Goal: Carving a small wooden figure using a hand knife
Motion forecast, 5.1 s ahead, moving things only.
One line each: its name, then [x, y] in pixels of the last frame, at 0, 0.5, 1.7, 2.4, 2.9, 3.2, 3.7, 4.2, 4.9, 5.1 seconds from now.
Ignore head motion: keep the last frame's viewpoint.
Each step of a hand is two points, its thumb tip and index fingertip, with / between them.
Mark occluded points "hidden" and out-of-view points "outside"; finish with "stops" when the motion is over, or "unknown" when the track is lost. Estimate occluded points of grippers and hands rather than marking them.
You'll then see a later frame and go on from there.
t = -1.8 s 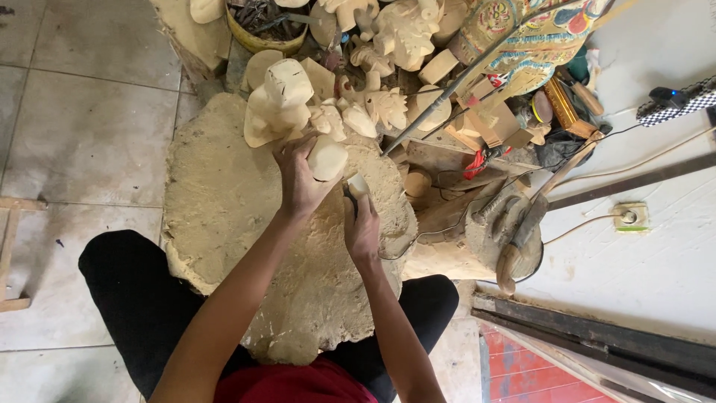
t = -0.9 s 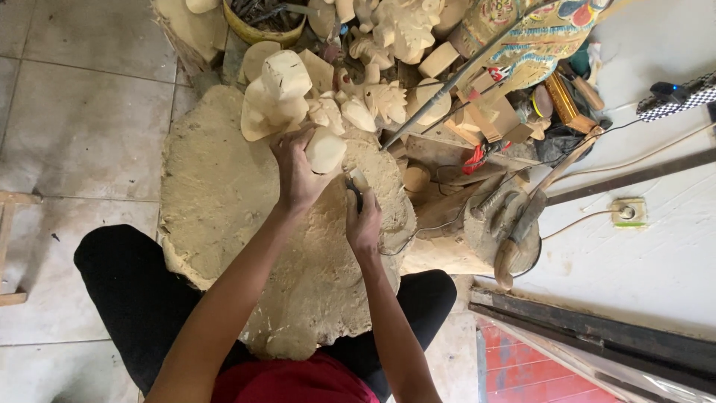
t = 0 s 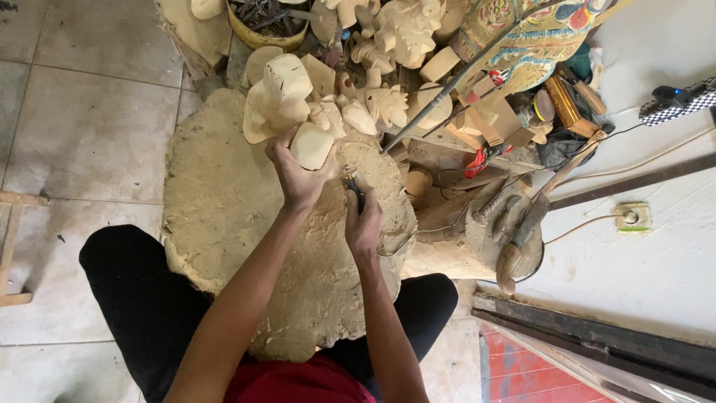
pale wooden bust figure: [313, 149] [311, 145] [316, 143] [335, 146] [338, 147] [335, 144] stops
left hand: [336, 148]/[300, 129] [335, 146]/[295, 132] [339, 141]/[301, 123] [353, 133]/[331, 100] [359, 135]/[338, 102] [352, 127]/[331, 96] [356, 134]/[336, 103] [355, 133]/[335, 101] stops

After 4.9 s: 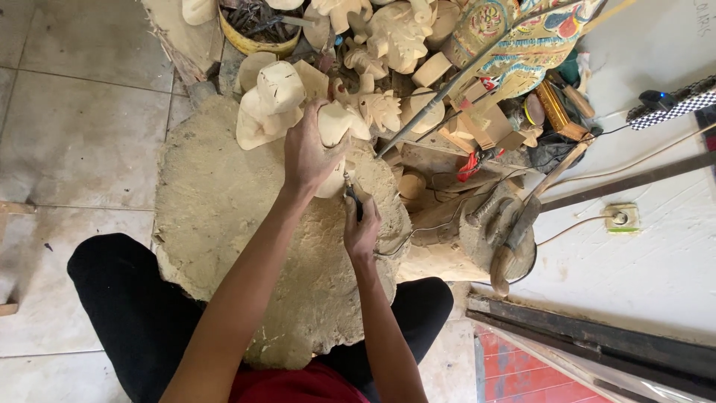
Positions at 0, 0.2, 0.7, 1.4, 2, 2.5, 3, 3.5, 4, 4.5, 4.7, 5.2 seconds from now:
left hand: [349, 134]/[328, 102] [348, 134]/[327, 102] [343, 130]/[316, 100] [344, 131]/[317, 101] [344, 130]/[317, 100] [343, 128]/[316, 99] [343, 130]/[316, 102] [343, 129]/[315, 102] [344, 129]/[316, 102] [351, 128]/[329, 95] [354, 132]/[335, 100] [360, 145]/[340, 115]

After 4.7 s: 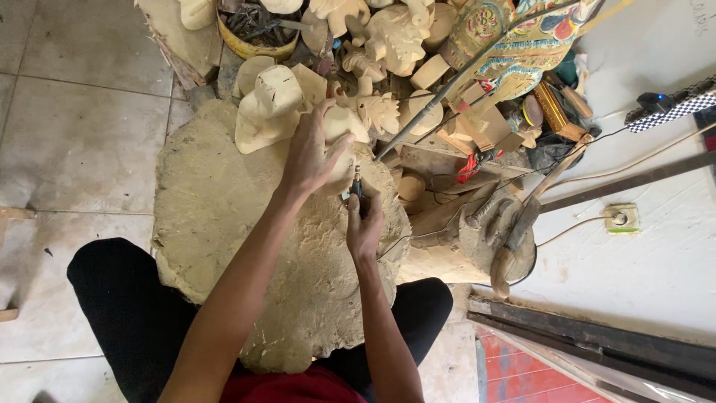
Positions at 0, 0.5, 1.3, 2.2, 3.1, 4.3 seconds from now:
pale wooden bust figure: [338, 142] [334, 155] stops
left hand: [353, 134]/[334, 101] [359, 147]/[339, 117] [360, 144]/[342, 115] [351, 142]/[345, 115] [348, 137]/[341, 111] [343, 136]/[334, 110]

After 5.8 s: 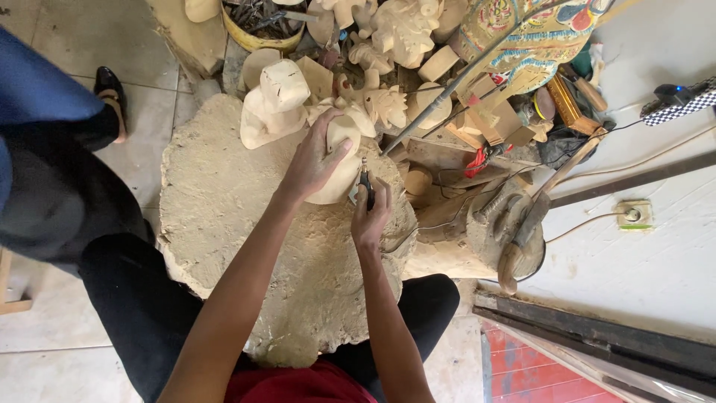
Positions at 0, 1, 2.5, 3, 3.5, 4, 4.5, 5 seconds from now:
black-handled carving tool: [367, 185] [359, 189] [361, 187] [353, 193] [358, 192] [356, 192] [349, 193] [343, 197]
right hand: [363, 184]/[370, 171] [354, 190]/[359, 180] [356, 190]/[360, 179] [349, 193]/[354, 180] [355, 192]/[360, 179] [352, 192]/[357, 178] [345, 194]/[350, 180] [337, 196]/[342, 182]

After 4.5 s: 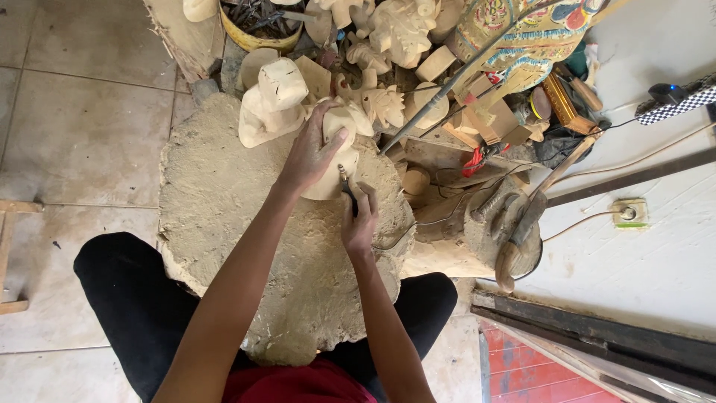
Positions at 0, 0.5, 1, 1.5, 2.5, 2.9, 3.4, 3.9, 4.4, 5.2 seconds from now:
black-handled carving tool: [348, 191] [342, 195] [357, 185] [359, 184] [351, 185] [345, 188] [347, 185] [345, 182] [345, 176] [364, 178]
left hand: [346, 131]/[337, 104] [346, 131]/[338, 105] [348, 130]/[339, 103] [344, 169]/[328, 105] [336, 195]/[319, 125] stops
right hand: [344, 192]/[349, 178] [336, 194]/[341, 180] [353, 189]/[358, 176] [354, 187]/[360, 174] [345, 185]/[349, 173] [340, 189]/[344, 176] [340, 186]/[344, 174] [338, 182]/[338, 170] [336, 177]/[336, 165] [358, 175]/[361, 170]

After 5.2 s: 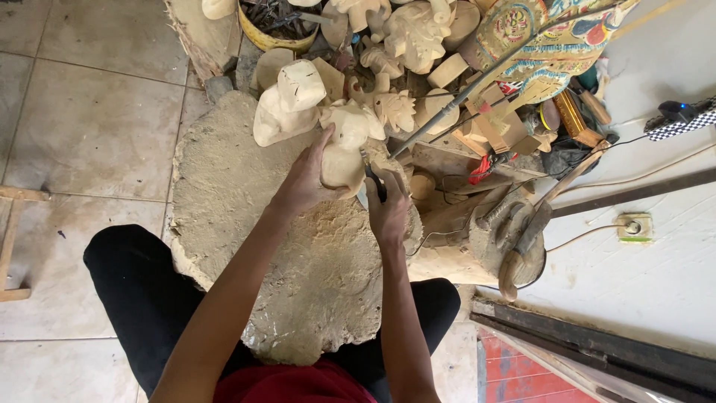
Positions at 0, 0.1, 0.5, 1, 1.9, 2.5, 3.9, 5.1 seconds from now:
black-handled carving tool: [375, 179] [371, 181] [368, 180] [370, 181] [360, 189] [359, 190] [355, 184] [357, 178]
right hand: [369, 177]/[372, 171] [363, 178]/[366, 172] [361, 179]/[364, 173] [367, 181]/[370, 172] [356, 189]/[359, 179] [350, 198]/[360, 183] [349, 190]/[354, 174] [350, 183]/[354, 167]

